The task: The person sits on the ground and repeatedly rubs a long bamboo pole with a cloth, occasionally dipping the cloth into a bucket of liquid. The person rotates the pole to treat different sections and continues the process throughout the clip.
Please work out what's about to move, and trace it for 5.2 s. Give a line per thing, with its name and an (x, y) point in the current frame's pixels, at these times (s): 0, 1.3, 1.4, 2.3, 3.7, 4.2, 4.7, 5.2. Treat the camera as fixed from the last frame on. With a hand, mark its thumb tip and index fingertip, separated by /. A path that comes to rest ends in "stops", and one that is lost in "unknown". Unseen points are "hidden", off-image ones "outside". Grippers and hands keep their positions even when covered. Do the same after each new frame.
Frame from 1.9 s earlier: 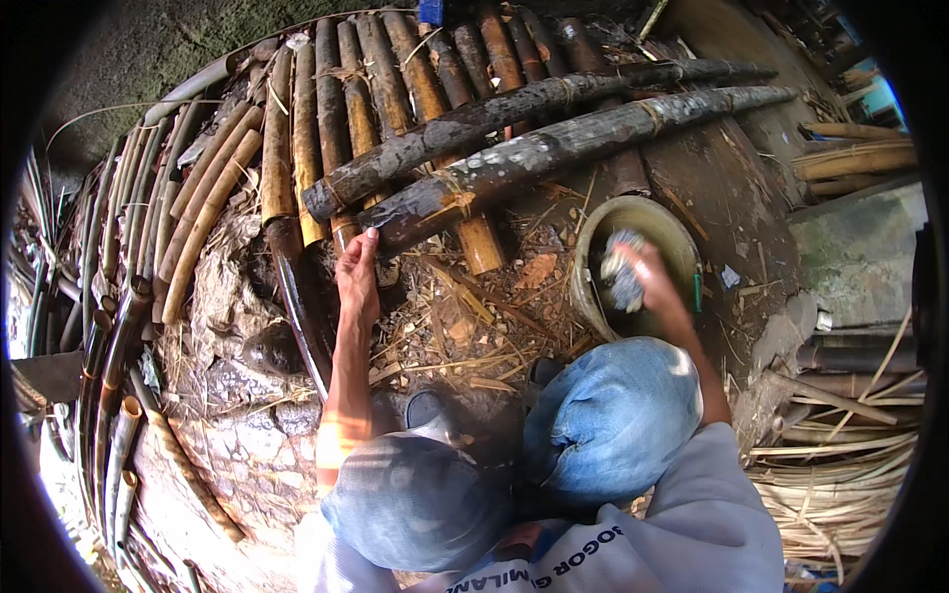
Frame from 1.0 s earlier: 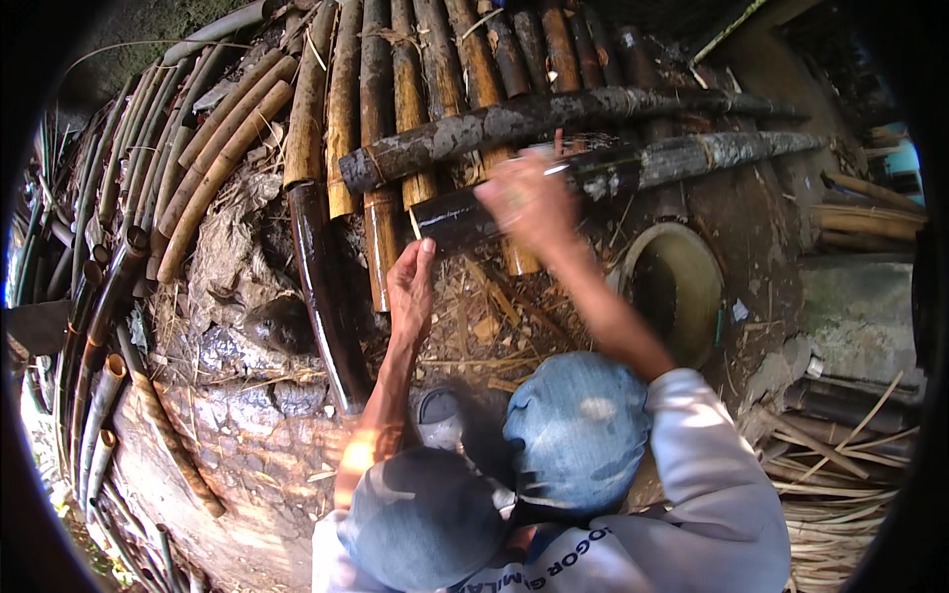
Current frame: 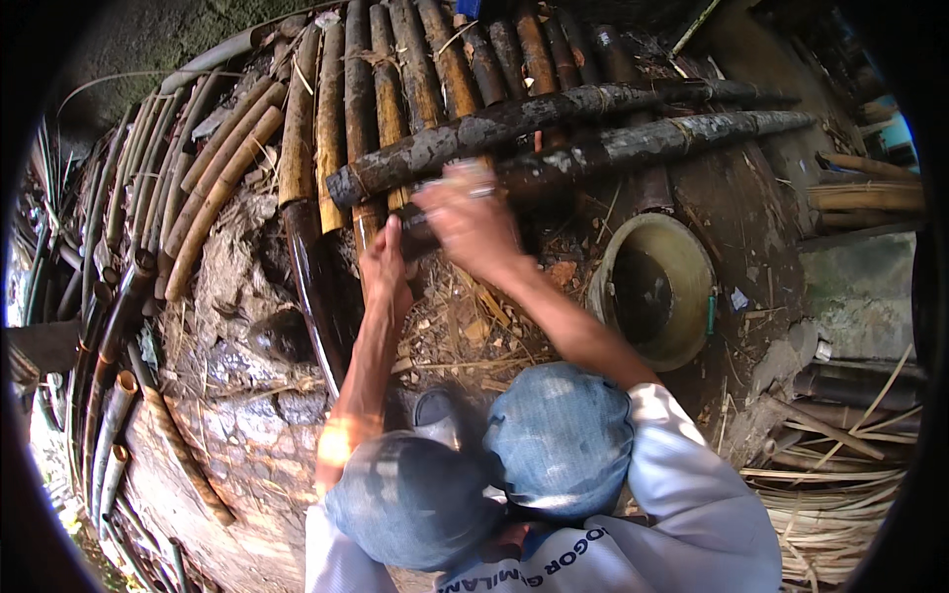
long dark bamboo pole with yellow nodes: (593, 157) (607, 182) (595, 181) (583, 182) (592, 176) (597, 174) (610, 172) (614, 170)
grey-white scrubbing cloth: (463, 181) (437, 224) (508, 183) (450, 219) (441, 214) (530, 182) (598, 165) (594, 159)
left hand: (395, 218)/(411, 220) (373, 240)/(417, 240) (356, 250)/(414, 251) (360, 255)/(418, 256) (366, 272)/(429, 252) (390, 259)/(427, 248) (433, 258)/(431, 284) (390, 240)/(422, 244)
right hand: (453, 203)/(450, 195) (422, 240)/(422, 240) (480, 210)/(477, 206) (454, 231)/(452, 221) (445, 228)/(441, 220) (518, 193)/(510, 177) (569, 175)/(560, 163) (552, 172)/(549, 164)

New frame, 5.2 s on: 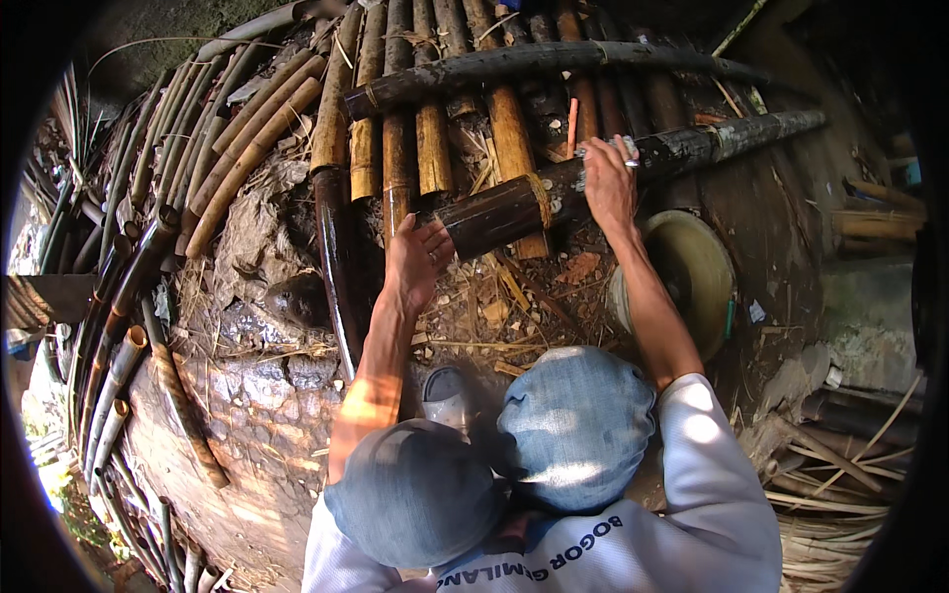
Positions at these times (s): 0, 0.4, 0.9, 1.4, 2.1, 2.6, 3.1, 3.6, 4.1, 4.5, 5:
long dark bamboo pole with yellow nodes: (630, 163) (615, 144) (620, 166) (620, 167) (615, 168) (615, 176) (618, 174) (631, 165) (617, 168) stops
grey-white scrubbing cloth: (611, 151) (542, 151) (572, 158) (565, 164) (449, 215) (509, 185) (486, 212) (582, 158) (468, 222) (672, 245) (666, 226)
left hand: (409, 218)/(441, 224) (400, 209)/(422, 209) (425, 211)/(422, 219) (424, 194)/(444, 214) (395, 231)/(436, 225) (405, 244)/(445, 227) (414, 229)/(446, 227) (446, 211)/(458, 216) (438, 213)/(459, 215) (434, 214)/(446, 217) (433, 211)/(449, 212)
right hand: (570, 161)/(567, 154) (524, 154)/(522, 150) (540, 169)/(542, 167) (541, 171)/(544, 169) (451, 219)/(449, 216) (482, 210)/(476, 200) (492, 212)/(483, 195) (555, 172)/(550, 161) (476, 229)/(474, 214) (673, 234)/(671, 228) (684, 207)/(662, 199)

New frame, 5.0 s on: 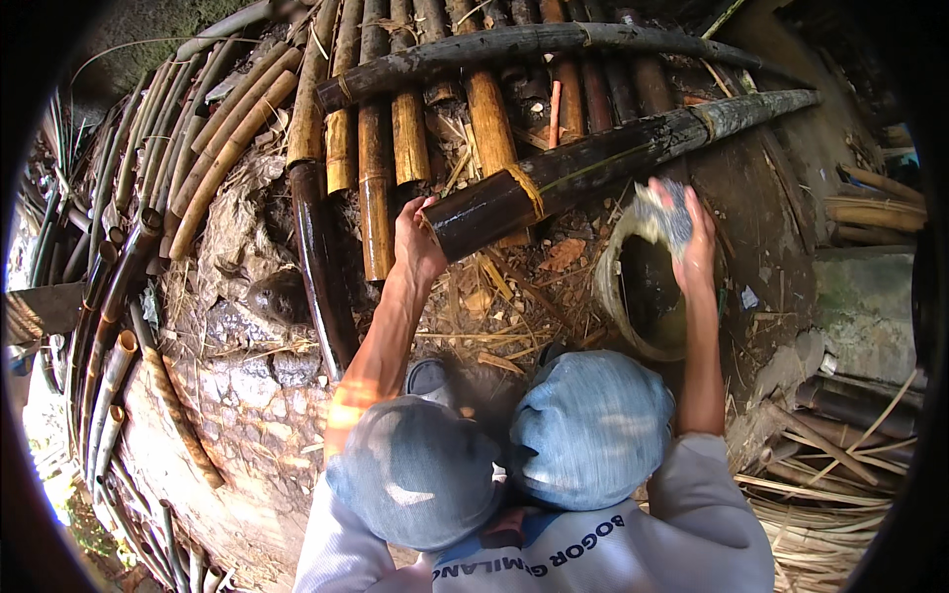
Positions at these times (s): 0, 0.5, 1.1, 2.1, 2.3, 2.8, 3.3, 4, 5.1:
grey-white scrubbing cloth: (664, 213) (586, 145) (590, 140) (484, 197) (615, 142) (629, 136) (624, 135) (506, 189) (646, 148)
left hand: (420, 194)/(437, 195) (423, 201)/(439, 199) (445, 188)/(471, 200) (435, 214)/(444, 219) (417, 214)/(412, 215) (427, 217)/(413, 205) (435, 222)/(413, 206) (425, 230)/(410, 213) (447, 218)/(426, 201)
right hand: (685, 195)/(662, 186) (563, 153)/(564, 149) (570, 145)/(569, 140) (492, 193)/(496, 189) (604, 143)/(600, 136) (615, 121)/(613, 114) (602, 129)/(602, 128) (493, 208)/(480, 182) (635, 134)/(640, 134)

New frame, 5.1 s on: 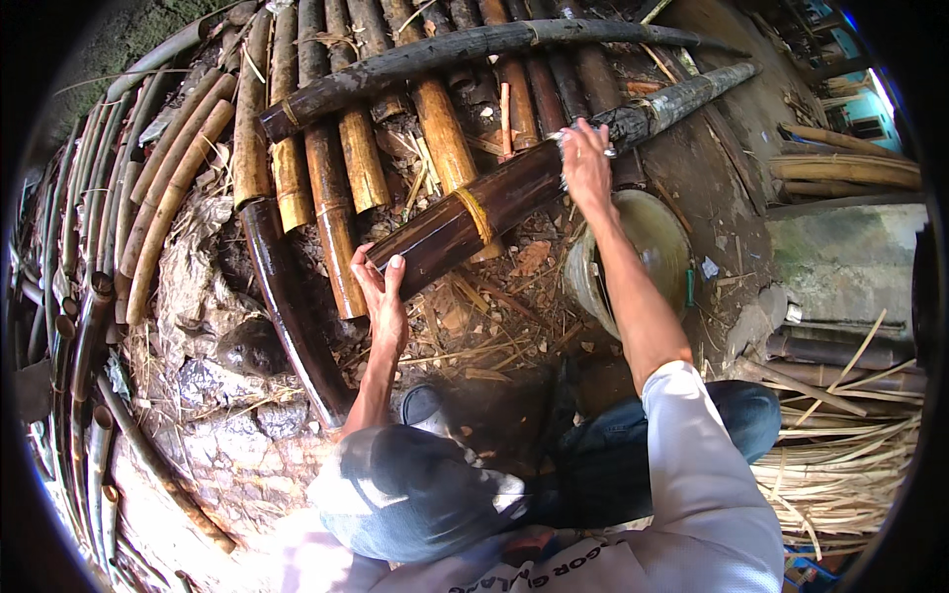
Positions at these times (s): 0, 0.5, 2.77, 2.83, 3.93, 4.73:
long dark bamboo pole with yellow nodes: (560, 160) (543, 142) (534, 146) (531, 146) (527, 172) (430, 200)
grey-white scrubbing cloth: (575, 147) (537, 132) (510, 202) (456, 224) (377, 285) (374, 218)
left hand: (396, 257)/(370, 243) (357, 221)/(372, 221) (324, 235)/(348, 231) (324, 236)/(349, 231) (356, 355)/(326, 289) (239, 410)/(204, 358)
right hand: (564, 135)/(566, 133) (514, 128)/(515, 129) (543, 180)/(532, 179) (453, 207)/(458, 205) (352, 307)/(352, 272) (353, 228)/(357, 211)

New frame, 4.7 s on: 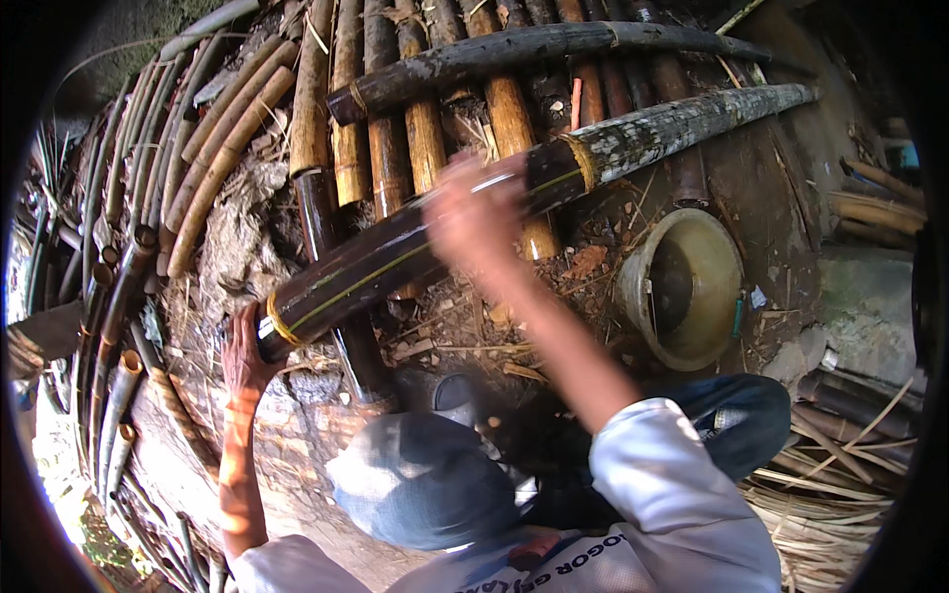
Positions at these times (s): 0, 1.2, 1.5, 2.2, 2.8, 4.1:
long dark bamboo pole with yellow nodes: (526, 181) (544, 176) (555, 166) (562, 167) (546, 180) (555, 202)
grey-white scrubbing cloth: (467, 190) (615, 149) (384, 197) (351, 207) (313, 231) (356, 235)
left hand: (282, 348)/(257, 292) (288, 337)/(258, 282) (287, 303)/(250, 262) (285, 308)/(262, 242) (290, 299)/(259, 247) (297, 325)/(262, 273)
right hand: (443, 195)/(450, 178) (576, 132)/(580, 129) (375, 211)/(378, 199) (325, 231)/(337, 214) (304, 260)/(307, 230) (335, 257)/(338, 234)

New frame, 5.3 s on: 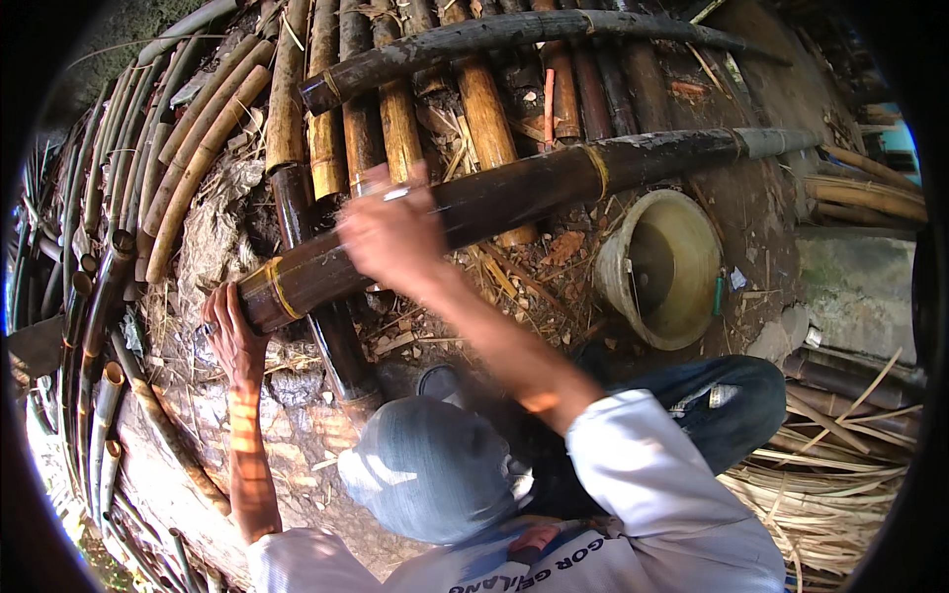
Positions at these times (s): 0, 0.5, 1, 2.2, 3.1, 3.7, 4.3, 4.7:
long dark bamboo pole with yellow nodes: (526, 188) (542, 197) (541, 199) (516, 215) (498, 223) (503, 220) (532, 169) (506, 187)
grey-white scrubbing cloth: (383, 196) (425, 189) (443, 184) (334, 233) (463, 210) (358, 239) (677, 245) (645, 272)
left hand: (262, 319)/(229, 278) (262, 319)/(239, 307) (272, 326)/(242, 310) (279, 321)/(255, 312) (284, 329)/(262, 321) (288, 327)/(257, 319) (271, 325)/(232, 270) (270, 319)/(233, 269)
right hand: (366, 211)/(371, 209) (407, 206)/(410, 198) (433, 195)/(446, 203) (332, 258)/(343, 261) (429, 220)/(438, 224) (354, 256)/(361, 252) (685, 211)/(675, 222) (646, 250)/(642, 251)

